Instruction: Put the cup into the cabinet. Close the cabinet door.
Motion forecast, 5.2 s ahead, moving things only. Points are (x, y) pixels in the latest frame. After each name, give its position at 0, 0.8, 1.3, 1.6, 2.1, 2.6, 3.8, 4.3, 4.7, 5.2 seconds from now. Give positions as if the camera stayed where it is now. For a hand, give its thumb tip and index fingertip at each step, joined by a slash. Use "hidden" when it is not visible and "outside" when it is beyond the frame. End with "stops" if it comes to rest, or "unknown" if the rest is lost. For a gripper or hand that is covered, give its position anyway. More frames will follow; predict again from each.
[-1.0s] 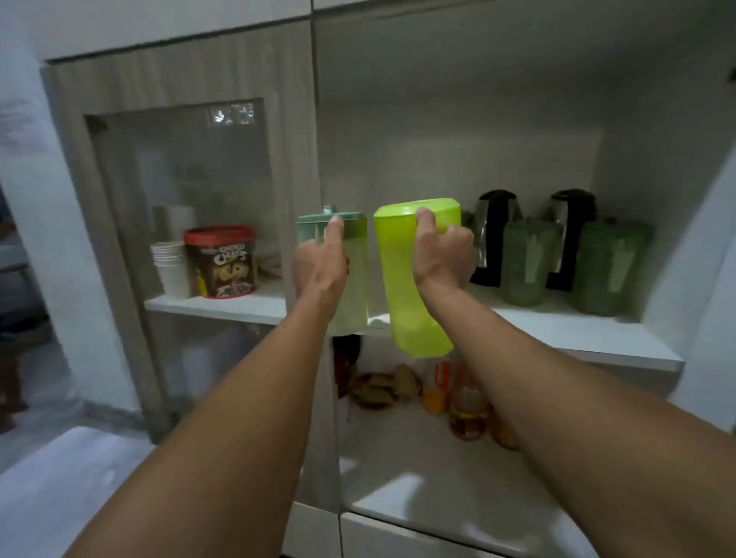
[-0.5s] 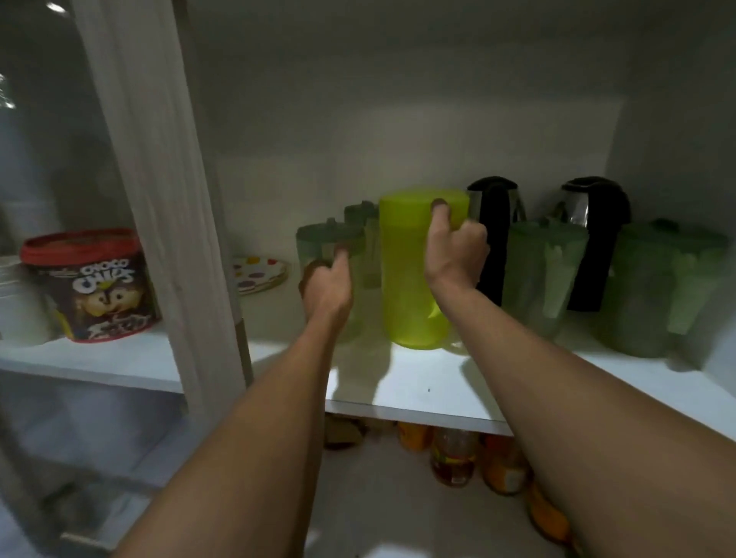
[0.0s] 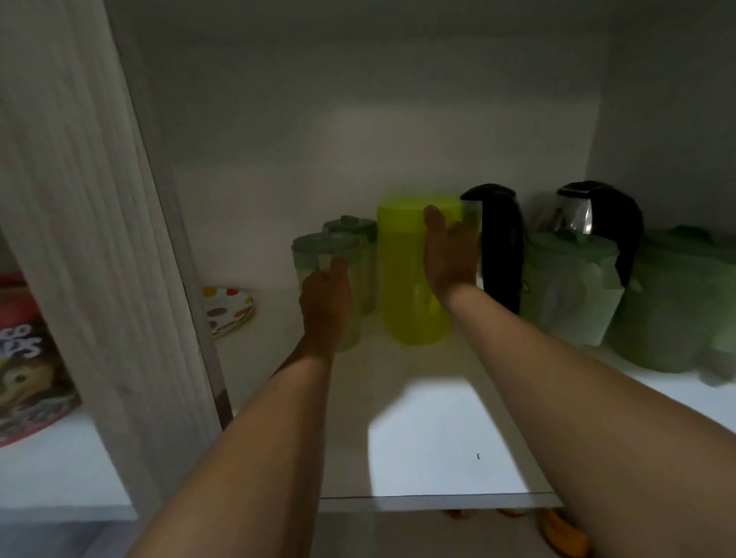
lime yellow plastic pitcher: (416, 270) (411, 284) stops
wood-framed glass cabinet door: hidden hidden hidden hidden hidden hidden hidden outside (673, 444) (586, 382)
left hand: (341, 254)/(343, 286) (411, 371)/(371, 369) outside unknown
right hand: (435, 205)/(461, 216) (505, 338)/(537, 351) unknown

